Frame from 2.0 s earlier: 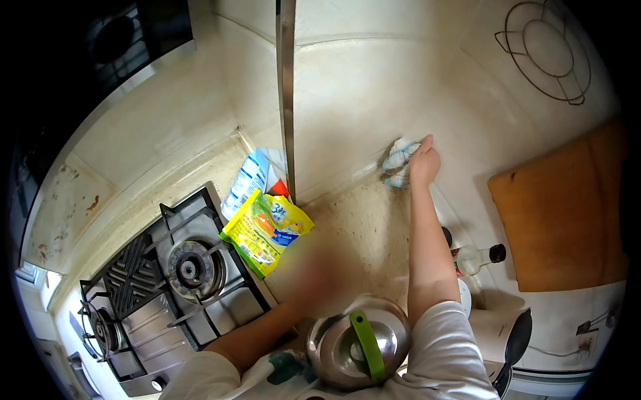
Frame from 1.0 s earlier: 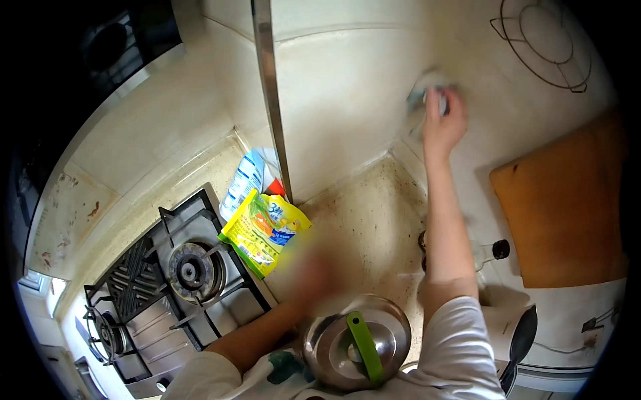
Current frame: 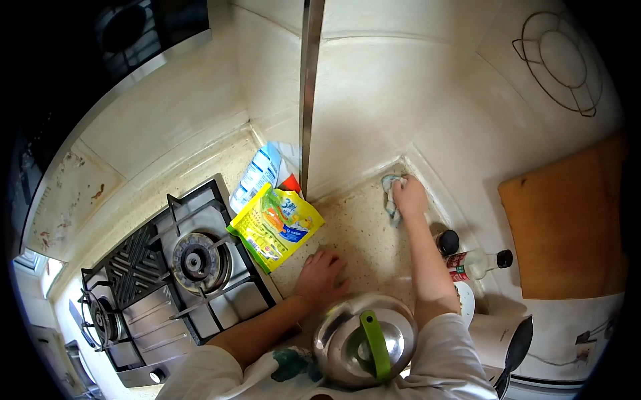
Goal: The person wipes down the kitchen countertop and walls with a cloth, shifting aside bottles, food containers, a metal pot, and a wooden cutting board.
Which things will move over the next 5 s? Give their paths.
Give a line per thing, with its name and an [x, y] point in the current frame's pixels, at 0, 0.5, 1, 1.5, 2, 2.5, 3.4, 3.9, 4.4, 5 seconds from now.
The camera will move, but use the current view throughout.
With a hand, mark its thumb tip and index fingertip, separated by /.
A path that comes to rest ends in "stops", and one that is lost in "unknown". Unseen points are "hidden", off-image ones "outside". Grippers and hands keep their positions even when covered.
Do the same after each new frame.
white and blue cleaning cloth: [391, 194] [401, 160] [408, 176] [401, 159] [414, 194] [410, 199] [395, 184] [406, 192] [403, 182] [342, 216]
right hand: [399, 180]/[405, 179] [402, 172]/[403, 154] [409, 193]/[415, 178] [399, 174]/[404, 162] [410, 209]/[425, 201] [406, 198]/[416, 206] [382, 196]/[395, 187] [396, 206]/[411, 195] [392, 193]/[404, 185] [358, 223]/[358, 210]

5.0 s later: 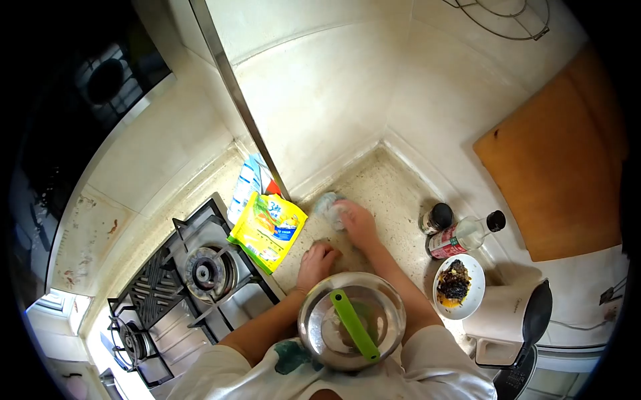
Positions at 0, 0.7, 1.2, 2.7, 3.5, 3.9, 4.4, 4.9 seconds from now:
white and blue cleaning cloth: [330, 209] [358, 182] [343, 191] [366, 152] [338, 169] [368, 144] [310, 184] [323, 179]
right hand: [346, 213]/[344, 201] [339, 193]/[341, 187] [330, 211]/[331, 207] [361, 154]/[371, 146] [338, 166]/[347, 155] [368, 140]/[377, 132] [313, 182]/[318, 179] [328, 178]/[334, 164]

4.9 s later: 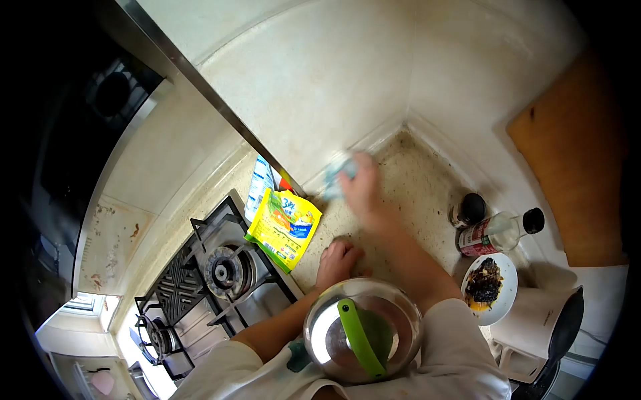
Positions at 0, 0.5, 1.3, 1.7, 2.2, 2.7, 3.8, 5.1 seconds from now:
white and blue cleaning cloth: [339, 171] [358, 165] [300, 194] [376, 158] [348, 197] [361, 198] [361, 259] [364, 190]
green-handled steel pot stacked with plastic container: [363, 331] [363, 331] [363, 331] [363, 331] [363, 331] [363, 331] [399, 223] [413, 128]
left hand: [367, 273]/[361, 252] [365, 273]/[360, 253] [367, 272]/[360, 252] [366, 273]/[360, 253] [362, 268]/[356, 247] [369, 232]/[370, 216] [359, 246]/[363, 227] [369, 197]/[367, 186]
right hand: [345, 169]/[350, 154] [354, 164]/[357, 153] [316, 189]/[317, 182] [369, 148]/[378, 140] [354, 198]/[357, 192] [420, 267]/[407, 261] [392, 274]/[413, 235] [404, 208]/[423, 184]

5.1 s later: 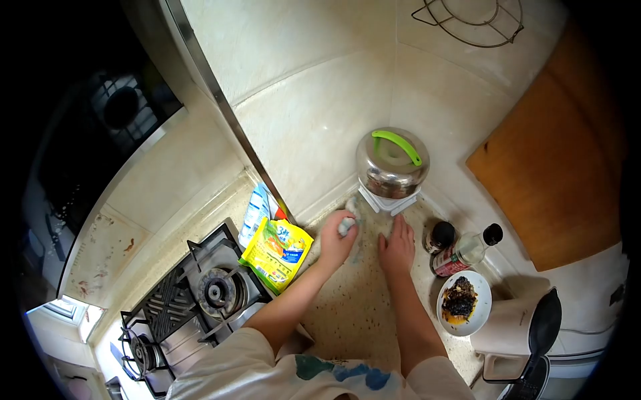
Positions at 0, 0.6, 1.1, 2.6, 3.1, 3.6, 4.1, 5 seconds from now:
white and blue cleaning cloth: [348, 222] [322, 183] [330, 114] [361, 309] [361, 309] [361, 309] [361, 309] [365, 300]
bunch of yellow, blue and red-white seasoning packets: [273, 242] [273, 242] [273, 242] [266, 241] [262, 230] [272, 245] [336, 215] [337, 208]
left hand: [352, 227]/[351, 217] [335, 203]/[341, 190] [338, 140]/[351, 123] [261, 241]/[258, 234] [255, 218]/[258, 206] [271, 233]/[272, 217] [323, 214]/[314, 204] [364, 327]/[373, 315]

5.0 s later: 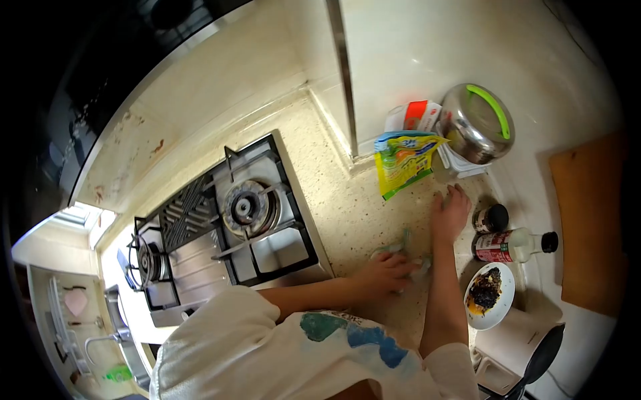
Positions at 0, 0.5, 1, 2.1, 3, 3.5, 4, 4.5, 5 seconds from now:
white and blue cleaning cloth: [402, 256] [317, 180] [357, 230] [357, 229] [411, 193] [475, 204] [461, 215] [499, 188] [503, 182]
small jar with black lid: [490, 219] [490, 219] [490, 219] [452, 213] [432, 235] [452, 251] [453, 258] stops
left hand: [392, 285]/[405, 276] [340, 198]/[331, 183] [367, 260]/[367, 247] [369, 260]/[368, 246] [415, 206]/[419, 191] [471, 208]/[483, 195] [452, 226]/[468, 217] [493, 200]/[505, 196] [495, 193]/[505, 186]
right hand: [441, 196]/[451, 188] [441, 195]/[450, 188] [434, 222]/[441, 214] [443, 220]/[469, 200] [417, 240]/[445, 225] [435, 252]/[464, 246] [437, 255]/[467, 255] stops

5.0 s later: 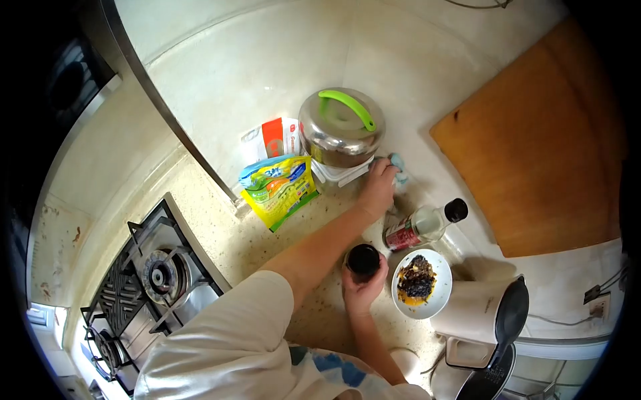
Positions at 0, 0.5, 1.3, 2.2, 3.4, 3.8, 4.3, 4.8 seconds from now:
white and blue cleaning cloth: [397, 170] [385, 198] [352, 222] [293, 279] [299, 282] [316, 276] [321, 263] [323, 266]
small jar with black lid: [363, 263] [363, 263] [362, 263] [299, 220] stops
glass bottle with red label and black cap: [422, 227] [422, 227] [422, 227] [422, 227] [331, 181] [328, 190] stops
left hand: [390, 185]/[399, 173] [378, 204]/[386, 188] [341, 237]/[353, 220] [289, 296]/[294, 282] [289, 299]/[297, 279] [319, 292]/[325, 272] [328, 281]/[336, 260] [325, 279]/[332, 263]
right hand: [347, 267]/[378, 253] [347, 266]/[377, 252] [346, 264]/[375, 251] [341, 240]/[371, 223] [308, 203]/[347, 173] [334, 320]/[344, 308] [357, 395]/[361, 391] outside

